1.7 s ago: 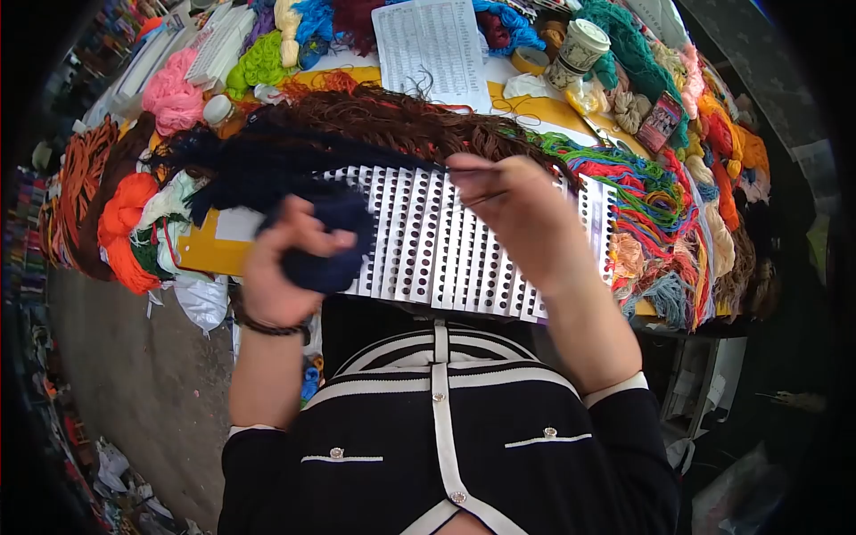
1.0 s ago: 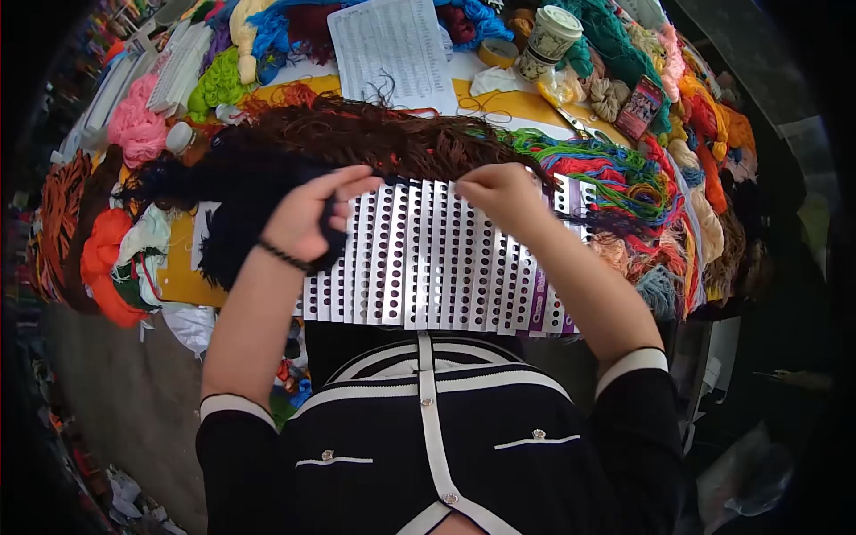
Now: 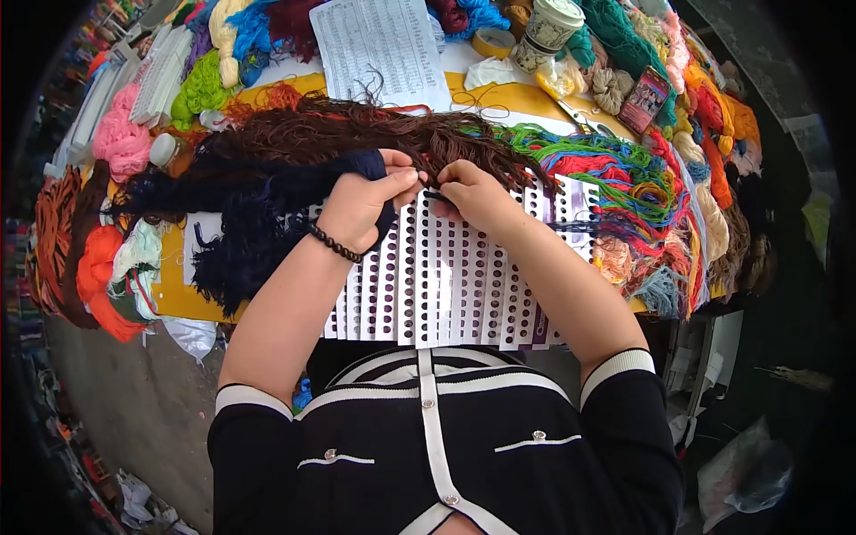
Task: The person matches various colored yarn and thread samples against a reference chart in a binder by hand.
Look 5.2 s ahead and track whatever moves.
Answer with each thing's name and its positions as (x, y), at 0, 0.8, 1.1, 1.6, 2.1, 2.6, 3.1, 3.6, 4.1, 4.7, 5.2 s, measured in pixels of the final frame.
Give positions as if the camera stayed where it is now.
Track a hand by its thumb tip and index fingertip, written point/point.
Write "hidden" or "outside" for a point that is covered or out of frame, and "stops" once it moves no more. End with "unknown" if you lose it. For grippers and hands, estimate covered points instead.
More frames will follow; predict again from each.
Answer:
navy thread bundle: (274, 221) (242, 226) (276, 261) (266, 274) (261, 276) (235, 262) (276, 220) (285, 211) (288, 216) (270, 222) (282, 261)
navy thread strands: (436, 197) (321, 151) hidden hidden hidden hidden hidden hidden hidden hidden hidden
navy thread strands: hidden hidden hidden (343, 272) (353, 267) (512, 223) (541, 217) (540, 216) (468, 196) (364, 169) hidden
left hand: (413, 179)/(411, 169) (197, 132)/(207, 121) (347, 268)/(362, 220) (346, 296)/(364, 249) (342, 287)/(357, 258) (141, 265)/(137, 246) (409, 182)/(418, 184) (435, 194)/(435, 185) (445, 186)/(449, 176) (244, 142)/(258, 130) (374, 283)/(385, 233)
right hand: (443, 186)/(439, 188) (434, 196)/(431, 192) (359, 263)/(351, 263) (361, 290)/(351, 293) (373, 284)/(362, 277) (715, 201)/(711, 200) (448, 197)/(447, 210) (452, 191)/(450, 206) (464, 184)/(459, 181) (446, 200)/(447, 198) (368, 272)/(359, 273)

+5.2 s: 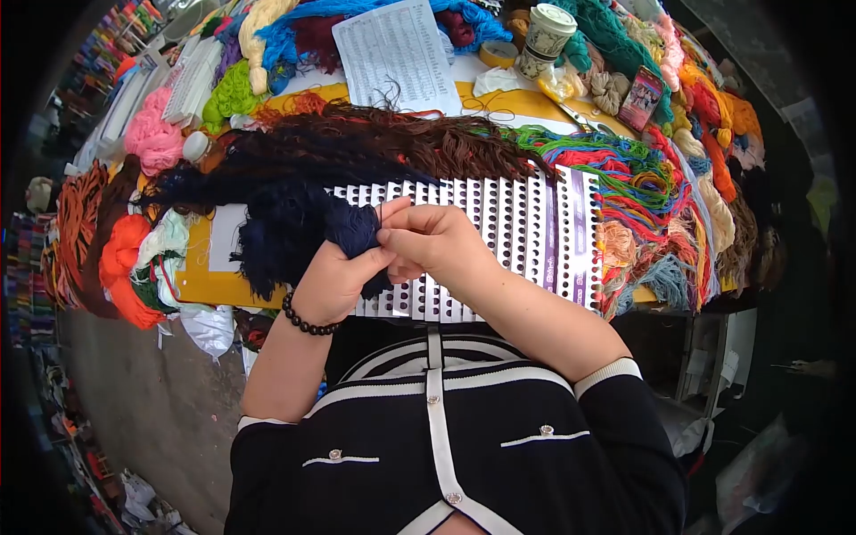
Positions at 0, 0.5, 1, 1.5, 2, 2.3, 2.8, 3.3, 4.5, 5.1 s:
navy thread bundle: (310, 227) (305, 235) (300, 241) (288, 242) (320, 202) (324, 198) (332, 196) (303, 207) (314, 236) (314, 234)
navy thread strands: hidden (381, 228) (429, 203) (589, 206) (577, 218) (577, 218) (493, 188) (366, 139) hidden hidden
left hand: (392, 247)/(402, 207) (382, 256)/(401, 221) (247, 216)/(257, 196) (259, 189)/(270, 177) (460, 178)/(458, 176) (460, 188)/(461, 178) (466, 177)/(470, 169) (278, 123)/(291, 115) (396, 262)/(410, 219) (389, 243)/(405, 230)
right hand: (387, 238)/(379, 240) (393, 241)/(384, 247) (568, 178)/(556, 174) (624, 171)/(620, 167) (477, 181)/(475, 197) (474, 182)/(474, 193) (486, 175)/(482, 174) (473, 187)/(470, 185) (397, 255)/(389, 257) (402, 249)/(395, 245)

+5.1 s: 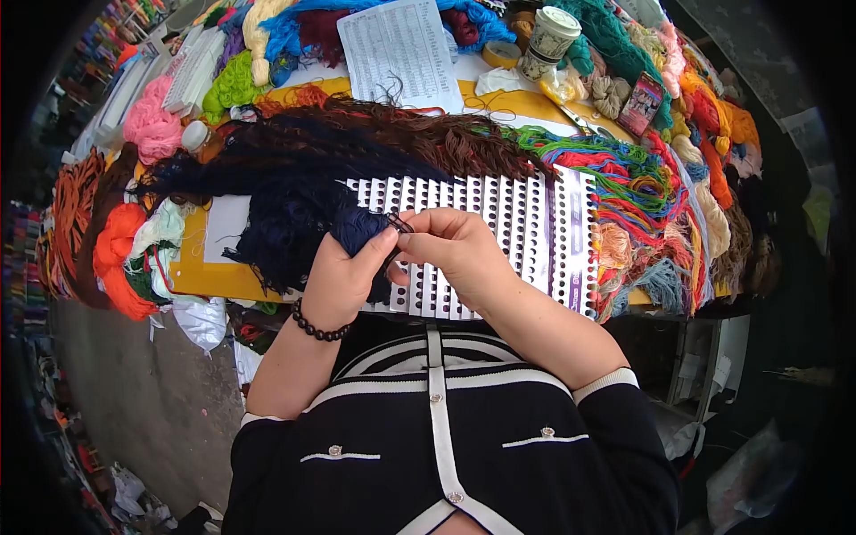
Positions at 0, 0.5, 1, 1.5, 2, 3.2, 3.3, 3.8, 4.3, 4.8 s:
navy thread bundle: (314, 225) (319, 228) (278, 234) (339, 191) (343, 189) (338, 215) (342, 193) (349, 221) (347, 223) (305, 236)
navy thread strands: (399, 223) (427, 219) (590, 220) (577, 214) (574, 213) (413, 157) hidden hidden hidden hidden
navy thread strands: hidden hidden hidden hidden hidden hidden hidden hidden (416, 230) (529, 229)
left hand: (390, 237)/(407, 224) (324, 206)/(358, 216) (182, 199)/(190, 190) (463, 168)/(465, 172) (467, 184)/(468, 175) (318, 143)/(331, 134) (372, 191)/(389, 170) (410, 251)/(426, 208) (405, 231)/(420, 227) (198, 202)/(204, 191)
right hand: (404, 243)/(397, 239) (463, 198)/(451, 195) (714, 188)/(713, 184) (492, 184)/(490, 197) (489, 183)/(489, 194) (474, 182)/(474, 178) (450, 193)/(447, 188) (418, 237)/(408, 242) (427, 240)/(418, 235) (686, 202)/(681, 203)

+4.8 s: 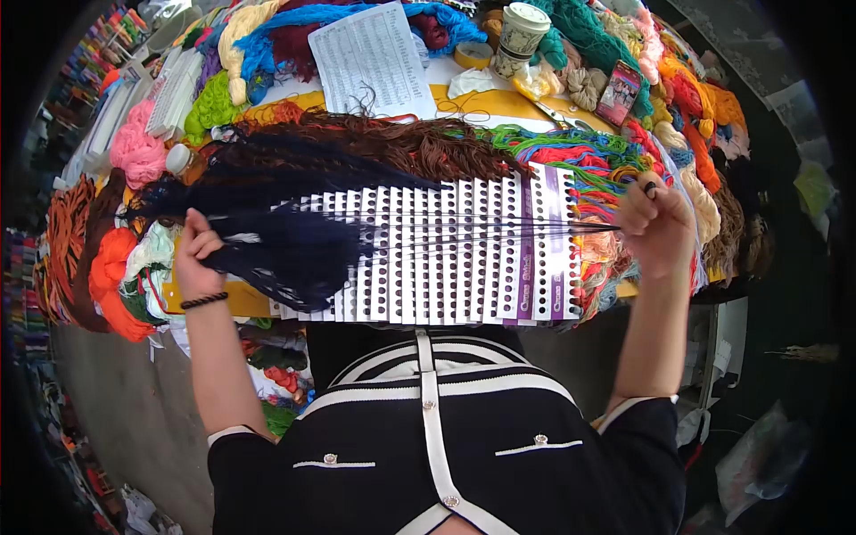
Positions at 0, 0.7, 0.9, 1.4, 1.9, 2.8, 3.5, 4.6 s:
navy thread bundle: (288, 251) (317, 207) (321, 202) (319, 199) (325, 202) (253, 248) (250, 262) (285, 249)
navy thread strands: (502, 230) (570, 215) (569, 213) (574, 215) (486, 180) hidden hidden hidden
left hand: (184, 225)/(188, 213) (452, 173)/(456, 178) (463, 180)/(462, 177) (457, 184)/(455, 177) (473, 184)/(477, 175) (335, 241)/(341, 214) (322, 261)/(344, 273) (346, 261)/(360, 257)
right hand: (664, 189)/(658, 191) (479, 185)/(478, 198) (482, 182)/(481, 195) (479, 180)/(481, 191) (495, 173)/(489, 169) (416, 194)/(413, 203) (348, 263)/(342, 249) (368, 266)/(366, 266)

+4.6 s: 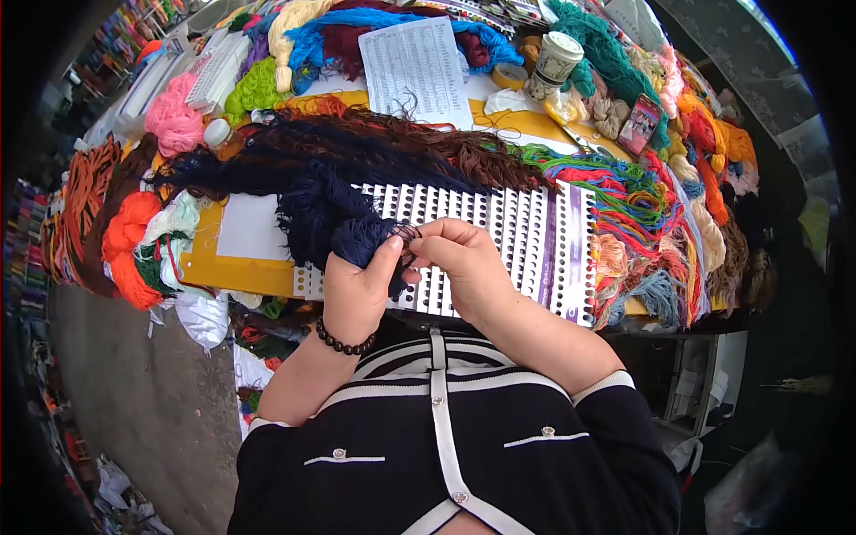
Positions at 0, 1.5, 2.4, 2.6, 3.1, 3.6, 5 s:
navy thread bundle: (337, 221) (384, 177) (373, 222) (362, 217) (301, 235) (303, 267) (310, 280)
navy thread strands: (407, 234) (621, 247) (529, 186) (514, 179) (398, 168) hidden hidden
left hand: (395, 239)/(408, 237) (513, 188)/(510, 185) (522, 189)/(524, 185) (494, 156)/(502, 159) (276, 147)/(293, 142) (356, 286)/(369, 255) (377, 303)/(392, 283)
right hand: (415, 246)/(413, 246) (527, 194)/(524, 209) (542, 184)/(535, 185) (535, 186)/(531, 187) (525, 189)/(524, 187) (393, 256)/(388, 264) (382, 273)/(383, 284)

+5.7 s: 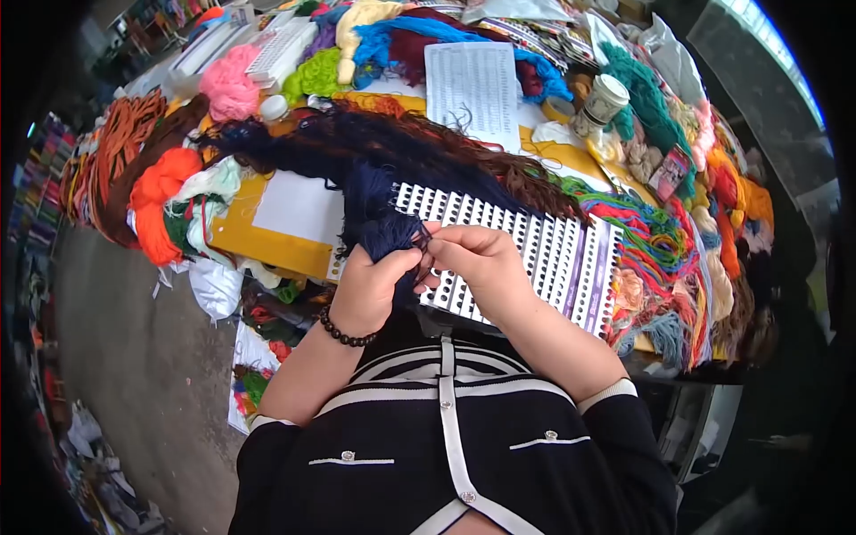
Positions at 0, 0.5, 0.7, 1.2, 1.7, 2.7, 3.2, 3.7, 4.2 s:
navy thread bundle: (374, 221) (388, 219) (393, 218) (359, 236) (443, 194) (475, 187) (477, 200) (480, 198) (470, 216)
navy thread strands: (423, 241) (439, 240) (443, 240) (569, 264) (646, 280) (578, 230) (535, 189) hidden hidden
left hand: (413, 251)/(431, 231) (431, 254)/(446, 233) (434, 253)/(450, 233) (251, 172)/(259, 151) (532, 198)/(542, 202) (570, 209)/(574, 203) (486, 129)/(495, 134) (512, 219)/(528, 198) (519, 243)/(525, 224)
right hand: (437, 249)/(425, 249) (450, 246)/(438, 247) (450, 249)/(442, 246) (721, 254)/(714, 255) (583, 228)/(579, 232) (580, 224)/(577, 223) (571, 228)/(569, 227) (543, 223)/(536, 221) (527, 235)/(517, 236)

